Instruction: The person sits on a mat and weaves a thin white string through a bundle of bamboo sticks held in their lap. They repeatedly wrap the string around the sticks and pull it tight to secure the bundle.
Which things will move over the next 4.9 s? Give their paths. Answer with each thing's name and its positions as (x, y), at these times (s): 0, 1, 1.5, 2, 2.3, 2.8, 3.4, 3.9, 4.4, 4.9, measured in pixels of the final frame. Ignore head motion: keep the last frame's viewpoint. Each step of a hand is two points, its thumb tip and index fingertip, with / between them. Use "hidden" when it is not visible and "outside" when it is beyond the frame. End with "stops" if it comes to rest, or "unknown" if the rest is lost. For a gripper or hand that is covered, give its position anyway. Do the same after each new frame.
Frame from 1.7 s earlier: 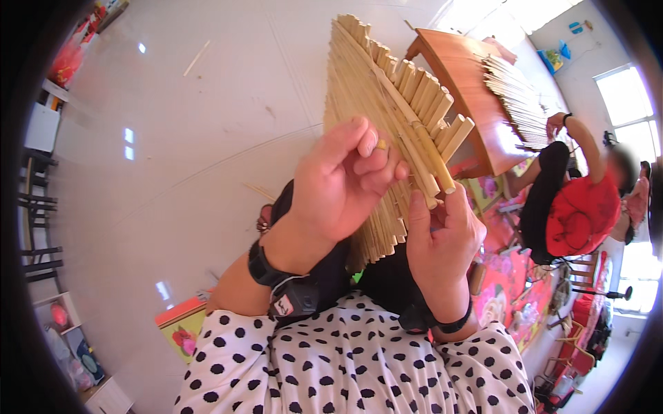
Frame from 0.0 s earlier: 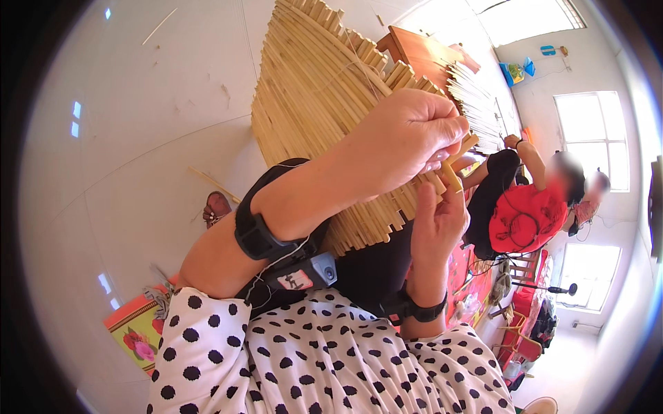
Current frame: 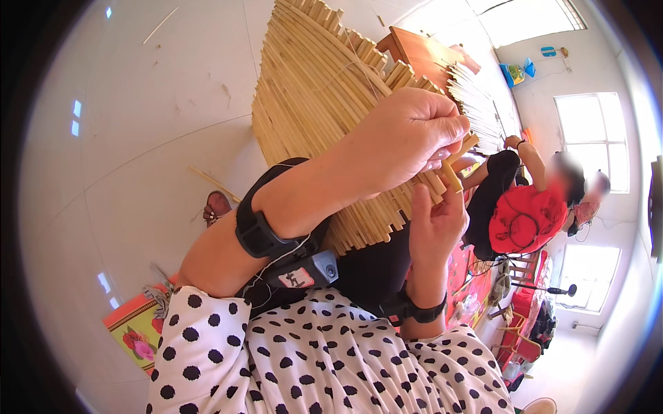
bamboo stick panel: (337, 119) (325, 115) (335, 114) (345, 113) (351, 140) (347, 134) (358, 145) (352, 149) (352, 133) (355, 153)
thin white string with needle: (373, 88) (359, 74) (377, 85) (391, 94) (426, 153) (418, 147) (348, 124) (278, 275) (253, 265) (224, 246)
left hand: (465, 127)/(451, 151) (472, 114)/(458, 144) (469, 124)/(444, 157) (469, 140)/(440, 170) (436, 82)/(418, 115) (434, 82)/(418, 106) (300, 101)/(290, 100) (272, 292)/(263, 284) (255, 249)/(252, 244) (262, 290)/(258, 285)
right hand: (423, 179)/(432, 161) (436, 173)/(431, 171) (433, 170)/(427, 169) (422, 170)/(428, 170) (415, 159)/(422, 173) (406, 158)/(413, 167) (426, 149)/(427, 145) (427, 149)/(425, 148) (428, 164)/(425, 182) (437, 161)/(437, 150)

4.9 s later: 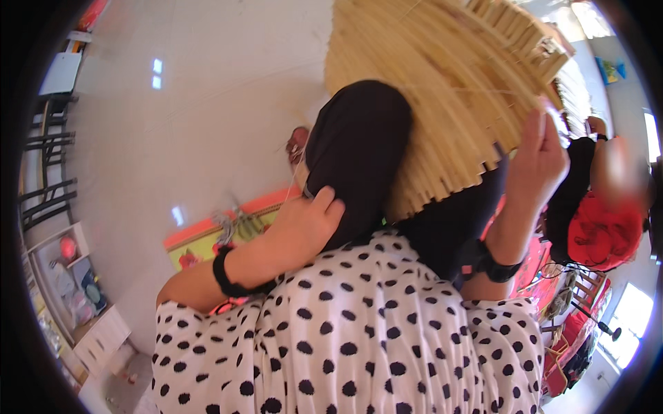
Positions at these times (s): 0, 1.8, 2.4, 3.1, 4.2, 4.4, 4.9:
bamboo stick panel: (445, 88) (445, 64) (436, 46) (436, 46) (405, 65) (396, 61) (398, 58)
thin white string with needle: (300, 171) (238, 220) (496, 98) (494, 100) (377, 91) (356, 91) (346, 118)
right hand: (529, 106)/(529, 99) (502, 117)/(510, 119) (500, 124)/(507, 134) (498, 123)/(507, 130) (399, 150)/(440, 107) (387, 159)/(428, 116) (383, 173)/(423, 123)

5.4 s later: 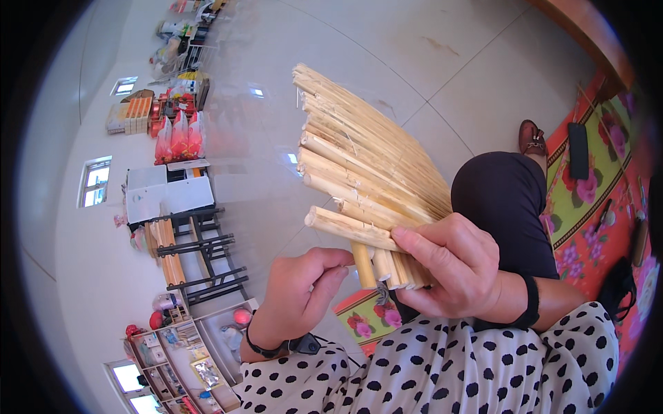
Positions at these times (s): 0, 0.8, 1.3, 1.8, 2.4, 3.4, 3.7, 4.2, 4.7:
bamboo stick panel: (368, 171) (374, 164) (375, 163) (375, 171) (377, 172) (385, 168) (386, 163) (385, 168) (363, 148)
thin white string with needle: (352, 267) hidden hidden hidden hidden hidden (398, 294) (401, 303) (366, 237)
left hand: (344, 270)/(349, 260) (350, 255)/(352, 249) (359, 253)/(359, 234) (345, 263)/(350, 258) (356, 257)/(356, 254) (368, 236)/(367, 237) (373, 231)/(355, 227) (369, 253)/(354, 228) (279, 196)/(232, 157)
right hand: (409, 275)/(400, 227) (415, 274)/(404, 225) (418, 281)/(403, 227) (413, 281)/(398, 235) (422, 272)/(403, 232) (423, 258)/(407, 218) (419, 260)/(406, 217) (421, 264)/(404, 223) (421, 198)/(406, 161)

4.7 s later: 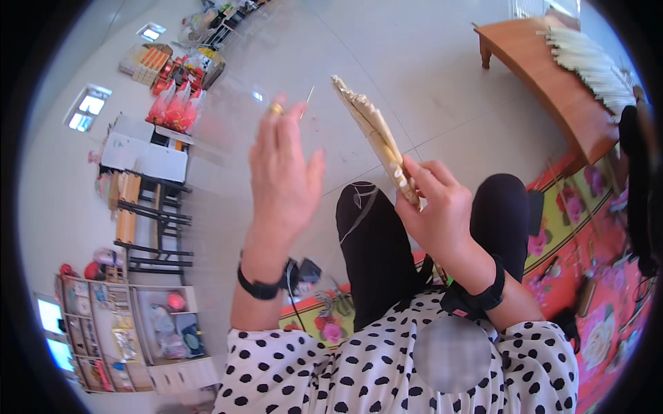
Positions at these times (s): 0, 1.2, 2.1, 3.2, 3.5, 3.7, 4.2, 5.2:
bamboo stick panel: (379, 142) (395, 102) (446, 146) (451, 169) (455, 159) (464, 157) (474, 148) (444, 146)
thin white string with needle: (359, 207) hidden hidden (455, 207) (453, 208) (455, 193) (461, 176) (447, 208)
left hand: (312, 150)/(301, 104) (389, 91)/(380, 81) (475, 231)/(464, 186) (439, 181)/(445, 185) (459, 181)/(461, 197) (466, 175)/(470, 192) (469, 159)/(475, 176) (454, 182)/(447, 198)
right hand: (407, 188)/(405, 157) (428, 99)/(427, 79) (470, 179)/(488, 166) (480, 223)/(498, 219) (498, 222)/(515, 208) (521, 212)/(536, 196) (552, 186)/(557, 173) (491, 226)/(509, 203)

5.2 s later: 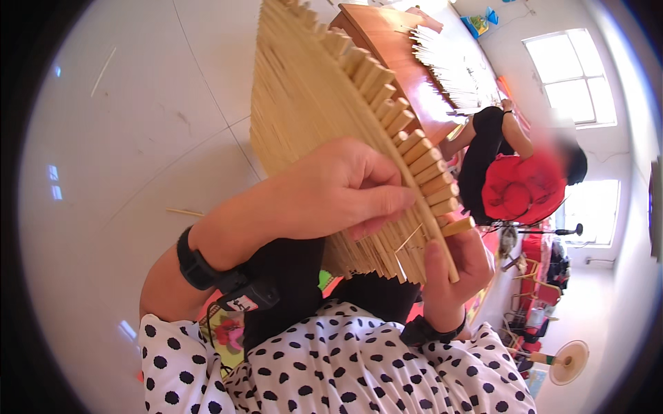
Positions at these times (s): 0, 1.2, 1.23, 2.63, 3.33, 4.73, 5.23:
bamboo stick panel: (342, 140) (334, 156) (333, 159) (354, 171) (360, 174) (356, 178) (361, 172)
thin white string with needle: (408, 238) (382, 227) (382, 227) (291, 199) (390, 180) (437, 315) (452, 277)
left hand: (405, 203)/(387, 221) (364, 237)/(361, 214) (368, 233)/(364, 213) (145, 311)/(144, 300) (364, 198)/(368, 173) (426, 361)/(445, 349) (445, 363)/(471, 352)
right hand: (426, 238)/(442, 213) (389, 235)/(409, 215) (389, 235)/(408, 214) (410, 202)/(418, 186) (409, 206)/(420, 190) (385, 233)/(392, 186) (443, 300)/(440, 295)

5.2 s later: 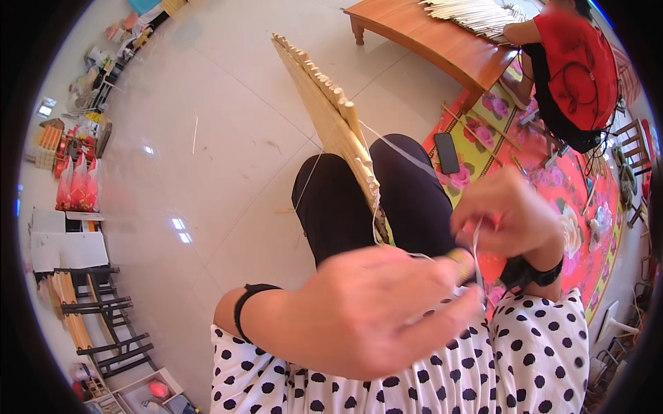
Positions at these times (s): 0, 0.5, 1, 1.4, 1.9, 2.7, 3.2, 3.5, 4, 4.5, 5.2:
bamboo stick panel: (337, 129) (337, 129) (326, 110) (319, 118) (326, 116) (330, 116) (333, 116) (336, 123) (330, 127) (327, 126) (327, 117)
thin white string with needle: (445, 191) (434, 107) (324, 148) (286, 160) (309, 187) (295, 168) (356, 151) (348, 153) (334, 158) (317, 163) (336, 144)
left hand: (437, 301)/(465, 286) (320, 145)/(318, 124) (301, 174)/(302, 174) (190, 211)/(181, 193) (271, 227)/(265, 226) (212, 201)/(210, 201) (352, 170)/(332, 126) (332, 189)/(331, 183) (321, 171)/(318, 158) (298, 171)/(309, 185) (291, 146)/(315, 157)
right hand: (473, 232)/(465, 225) (521, 27)/(518, 19) (374, 156)/(372, 126) (390, 162)/(381, 135) (385, 158)/(395, 133) (385, 167)/(395, 139) (364, 205)/(382, 139) (358, 211)/(373, 146) (354, 213)/(358, 157) (352, 205)/(358, 147) (367, 185)/(374, 144)

